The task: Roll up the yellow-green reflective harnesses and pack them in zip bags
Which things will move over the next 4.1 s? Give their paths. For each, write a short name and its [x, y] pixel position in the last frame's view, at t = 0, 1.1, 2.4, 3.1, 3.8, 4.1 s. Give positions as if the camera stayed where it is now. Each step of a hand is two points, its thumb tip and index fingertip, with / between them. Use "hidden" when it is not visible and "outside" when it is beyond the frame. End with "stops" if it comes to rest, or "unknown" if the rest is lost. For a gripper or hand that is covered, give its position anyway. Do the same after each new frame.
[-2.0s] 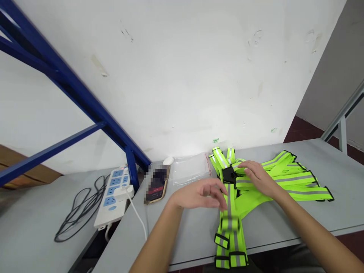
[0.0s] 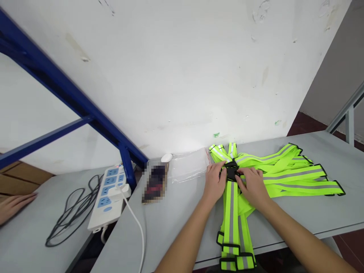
left hand: [224, 168]/[228, 162] [223, 173]/[242, 172] [228, 172]/[227, 160] [231, 179]/[219, 164] [221, 169]/[217, 160] [238, 183]/[239, 166]
right hand: [237, 176]/[237, 173] [239, 175]/[238, 176] [238, 176]/[236, 176] [236, 177]/[237, 176] [255, 167]/[252, 167] [254, 166]/[253, 156]

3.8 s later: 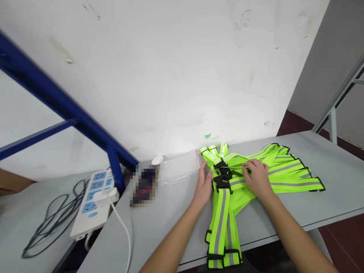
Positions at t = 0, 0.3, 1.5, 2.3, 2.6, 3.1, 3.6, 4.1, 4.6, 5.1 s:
yellow-green reflective harness: [239, 180] [242, 178] [247, 176] [246, 177] [244, 178] [246, 176] [247, 172] stops
left hand: [211, 170]/[208, 161] [226, 183]/[228, 166] [237, 172]/[229, 159] [237, 174]/[231, 161] [237, 175]/[231, 162] [241, 176]/[233, 160] [239, 171]/[232, 157] [215, 158]/[222, 157] [212, 161]/[217, 163] [216, 162]/[219, 160]
right hand: [244, 167]/[242, 167] [244, 165]/[243, 157] [291, 135]/[285, 134] [277, 141]/[275, 135] [248, 165]/[247, 155] [269, 161]/[267, 150] [275, 158]/[272, 149] [274, 172]/[269, 168] [277, 170]/[273, 166] [276, 171]/[271, 170]

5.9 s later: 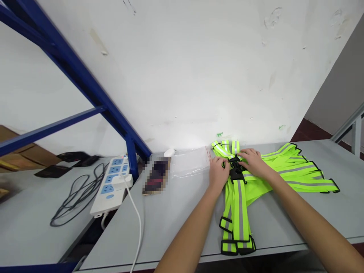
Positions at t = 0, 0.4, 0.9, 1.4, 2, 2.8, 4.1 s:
left hand: [226, 162]/[229, 163] [227, 157]/[229, 162] [229, 159]/[229, 163] [227, 155]/[227, 158] [227, 154]/[226, 159] [226, 156]/[223, 152] [225, 158]/[223, 152]
right hand: [239, 161]/[236, 155] [236, 161]/[235, 162] [233, 180]/[242, 176] [238, 167]/[244, 170] [236, 170]/[242, 173] stops

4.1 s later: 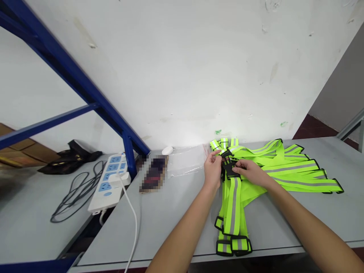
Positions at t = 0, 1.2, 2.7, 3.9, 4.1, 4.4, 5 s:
left hand: [223, 156]/[221, 150] [225, 158]/[227, 152] [223, 160]/[222, 153] [224, 160]/[230, 158] stops
right hand: [233, 168]/[240, 172] [234, 165]/[238, 169] [238, 165]/[240, 164] [244, 203]/[226, 199] [243, 206]/[226, 200] [238, 211]/[232, 206] [239, 157]/[242, 160]

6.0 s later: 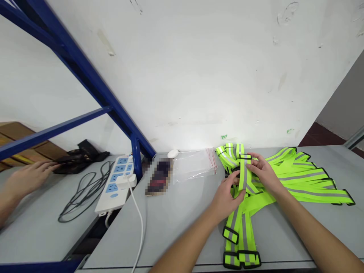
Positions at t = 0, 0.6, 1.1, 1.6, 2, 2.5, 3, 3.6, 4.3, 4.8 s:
yellow-green reflective harness: [254, 177] [257, 180] [258, 182] [258, 184] [260, 185] [254, 180] [253, 177] [254, 179] [252, 183] [252, 183]
left hand: [244, 191]/[242, 170] [248, 197]/[246, 173] [243, 191]/[245, 171] [238, 187]/[247, 178] [245, 195]/[253, 191] [246, 198]/[241, 205] [243, 188]/[243, 192] [232, 176]/[236, 186] [231, 176]/[228, 176] [239, 179]/[231, 170]
right hand: [246, 163]/[246, 155] [251, 168]/[251, 159] [274, 220]/[266, 216] [272, 216]/[266, 211] [265, 191]/[266, 198] [233, 157]/[243, 161] [244, 181]/[242, 176] [255, 179]/[246, 174] [247, 197]/[236, 195] [240, 199]/[242, 182]

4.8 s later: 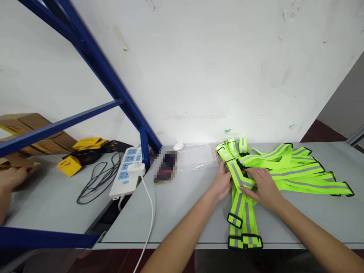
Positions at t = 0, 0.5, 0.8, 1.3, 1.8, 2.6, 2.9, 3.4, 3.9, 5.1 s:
left hand: [241, 168]/[233, 161] [237, 167]/[235, 160] [229, 159]/[236, 157] [238, 166]/[234, 158] [238, 165]/[235, 158] [230, 153]/[227, 151] [222, 144]/[216, 147] [212, 143]/[205, 142] [216, 142]/[214, 138] [271, 193]/[269, 164]
right hand: [241, 187]/[244, 172] [239, 188]/[236, 174] [237, 192]/[233, 175] [248, 185]/[234, 176] [247, 178]/[234, 173] [259, 185]/[238, 178] [259, 183]/[238, 175] [259, 181]/[238, 174] [257, 185]/[236, 178] [254, 181]/[249, 171]

